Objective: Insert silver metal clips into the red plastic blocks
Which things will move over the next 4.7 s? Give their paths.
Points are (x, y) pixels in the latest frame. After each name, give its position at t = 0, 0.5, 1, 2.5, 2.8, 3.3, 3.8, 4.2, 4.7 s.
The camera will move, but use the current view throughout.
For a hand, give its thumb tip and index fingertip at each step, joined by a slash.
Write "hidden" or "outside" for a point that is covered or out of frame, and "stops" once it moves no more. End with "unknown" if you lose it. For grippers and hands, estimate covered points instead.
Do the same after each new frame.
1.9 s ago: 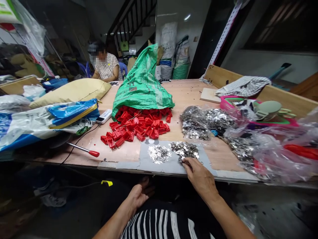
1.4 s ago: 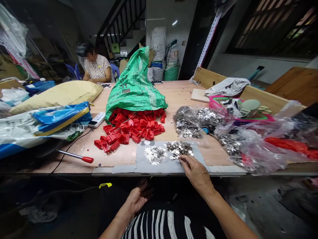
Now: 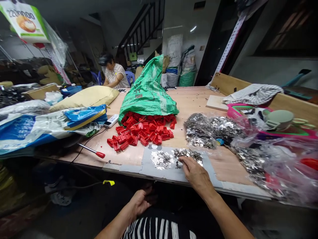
red plastic block: hidden hidden hidden (155, 172) (156, 173) (158, 183) (157, 176) (160, 182) (160, 183)
small metal pick tool: hidden hidden hidden (175, 176) (174, 176) (170, 180) (178, 181) (173, 183) (182, 179)
silver metal clip: hidden (182, 160) (182, 162) (168, 173) (165, 175) (163, 177) (169, 179) (166, 182) (169, 180)
left hand: (152, 189)/(151, 184) (148, 169)/(151, 167) (134, 141)/(134, 137) (162, 179)/(157, 168) (161, 178)/(159, 164) (155, 174)/(162, 174) (160, 181)/(156, 167) (163, 188)/(163, 175) (163, 190)/(162, 176)
right hand: (185, 163)/(178, 159) (184, 161)/(182, 161) (184, 162)/(185, 163) (171, 176)/(171, 177) (169, 176)/(168, 177) (166, 179)/(163, 180) (173, 180)/(172, 182) (169, 183)/(166, 185) (172, 180)/(170, 179)

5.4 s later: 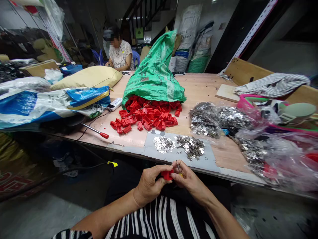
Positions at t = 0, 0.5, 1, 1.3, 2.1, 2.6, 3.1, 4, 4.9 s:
red plastic block: (167, 175) (165, 174) (158, 162) (156, 160) (156, 161) (156, 162) (155, 162) (155, 154) (155, 154)
small metal pick tool: (178, 167) (176, 169) hidden hidden (182, 154) hidden hidden (173, 155) (168, 155)
silver metal clip: hidden hidden hidden hidden hidden hidden (167, 149) (163, 154) (161, 153)
left hand: (169, 178)/(173, 168) (167, 180)/(166, 168) (159, 166)/(156, 157) (157, 163)/(155, 154) (157, 159)/(155, 151) (157, 160)/(155, 153) (156, 160)/(154, 153) (156, 154)/(154, 145) (160, 160)/(157, 150)
right hand: (172, 171)/(173, 170) (172, 176)/(171, 173) (175, 151)/(173, 150) (174, 150)/(173, 152) (174, 153)/(173, 153) (169, 150)/(169, 150) (170, 150)/(167, 150) (166, 155)/(164, 157) (168, 157)/(162, 153)

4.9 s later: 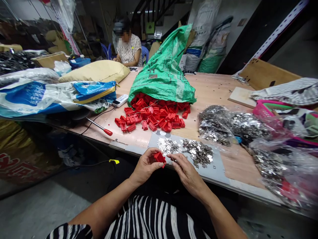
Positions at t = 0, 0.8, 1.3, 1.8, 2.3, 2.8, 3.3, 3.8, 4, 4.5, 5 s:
red plastic block: (160, 157) (158, 154) (158, 156) (157, 157) (164, 169) (164, 171) (155, 174) hidden hidden hidden hidden
small metal pick tool: (172, 159) (166, 161) (164, 161) (170, 164) hidden hidden hidden hidden hidden hidden hidden
left hand: (164, 164)/(161, 153) (161, 160)/(164, 152) (162, 161)/(163, 152) (164, 163)/(162, 152) (161, 162)/(162, 166) (162, 165)/(165, 166) (155, 168)/(155, 169) (151, 171)/(150, 164) (147, 167)/(146, 160) (152, 157)/(151, 156) (157, 134)/(158, 126)
right hand: (173, 162)/(166, 156) (169, 161)/(163, 160) (165, 161)/(162, 162) (175, 165)/(170, 157) (170, 174)/(163, 162) (172, 175)/(166, 166) (193, 170)/(184, 164) (196, 168)/(189, 161) (193, 167)/(188, 161) (188, 158)/(186, 155) (189, 157)/(188, 155)

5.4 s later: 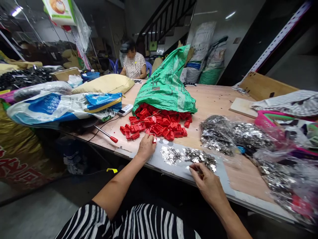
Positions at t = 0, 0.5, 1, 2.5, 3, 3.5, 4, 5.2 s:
red plastic block: (153, 139) (164, 155) (172, 170) (173, 176) (173, 182) (175, 188) (174, 190) (174, 196)
small metal pick tool: hidden (194, 170) (188, 173) (188, 185) (189, 181) (186, 183) (185, 185) (184, 181)
silver metal clip: (188, 167) (182, 166) (179, 167) (179, 180) (181, 177) (178, 178) (176, 179) hidden
left hand: (156, 143)/(155, 143) (164, 160)/(165, 159) (174, 176)/(175, 168) (180, 182)/(177, 165) (173, 172)/(177, 167) (174, 176)/(178, 179) (174, 177)/(179, 179) (177, 180)/(176, 184)
right hand: (191, 169)/(191, 169) (186, 168)/(184, 167) (182, 170)/(179, 169) (183, 183)/(180, 184) (186, 180)/(183, 177) (182, 182)/(177, 181) (180, 183)/(174, 182) (177, 185)/(183, 186)

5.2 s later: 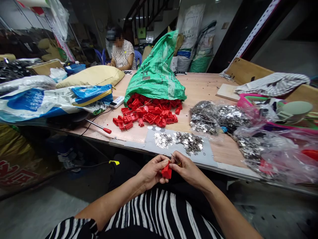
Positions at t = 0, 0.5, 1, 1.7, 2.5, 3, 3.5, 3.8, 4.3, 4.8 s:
red plastic block: (166, 171) (168, 168) (166, 163) (164, 163) (157, 155) (158, 154) (161, 154) (156, 151) stops
small metal pick tool: (175, 159) (179, 158) (181, 160) (178, 160) (175, 157) (172, 155) (171, 153) (171, 152) (165, 154) (163, 154)
silver metal clip: hidden hidden hidden hidden (171, 144) (165, 155) (165, 159) (163, 155) (160, 149) (161, 150)
left hand: (169, 159)/(169, 163) (168, 156)/(171, 162) (169, 167)/(171, 158) (166, 168)/(164, 159) (160, 158)/(158, 148) (160, 154)/(159, 143) (164, 159)/(164, 147) (162, 157)/(161, 144) (160, 154)/(161, 145) (160, 154)/(163, 146)
right hand: (169, 163)/(174, 164) (171, 161)/(176, 162) (171, 160)/(175, 161) (171, 164)/(169, 159) (173, 144)/(173, 145) (166, 154)/(167, 158) (166, 162)/(166, 162) (171, 154)/(165, 150) (166, 155)/(162, 154) (166, 155)/(162, 155)

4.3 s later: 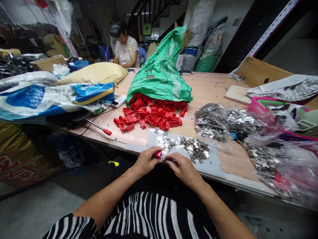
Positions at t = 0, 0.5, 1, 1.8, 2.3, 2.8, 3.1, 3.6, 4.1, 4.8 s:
red plastic block: (158, 155) (159, 156) (157, 154) (161, 161) (162, 163) (155, 170) hidden hidden hidden hidden
silver metal clip: hidden hidden hidden hidden hidden hidden hidden (191, 159) (182, 158) (180, 154)
left hand: (161, 160)/(164, 151) (162, 160)/(165, 151) (162, 160)/(163, 150) (159, 154)/(160, 156) (160, 157)/(160, 160) (156, 167)/(156, 167) (153, 170)/(153, 163) (150, 171)/(149, 163) (150, 169)/(150, 163) (152, 135)/(153, 127)
right hand: (168, 161)/(164, 160) (168, 161)/(164, 161) (168, 159)/(164, 157) (167, 164)/(161, 155) (168, 164)/(162, 160) (190, 164)/(189, 164) (195, 164)/(196, 163) (195, 161)/(195, 160) (188, 159)/(184, 157) (183, 156)/(182, 155)

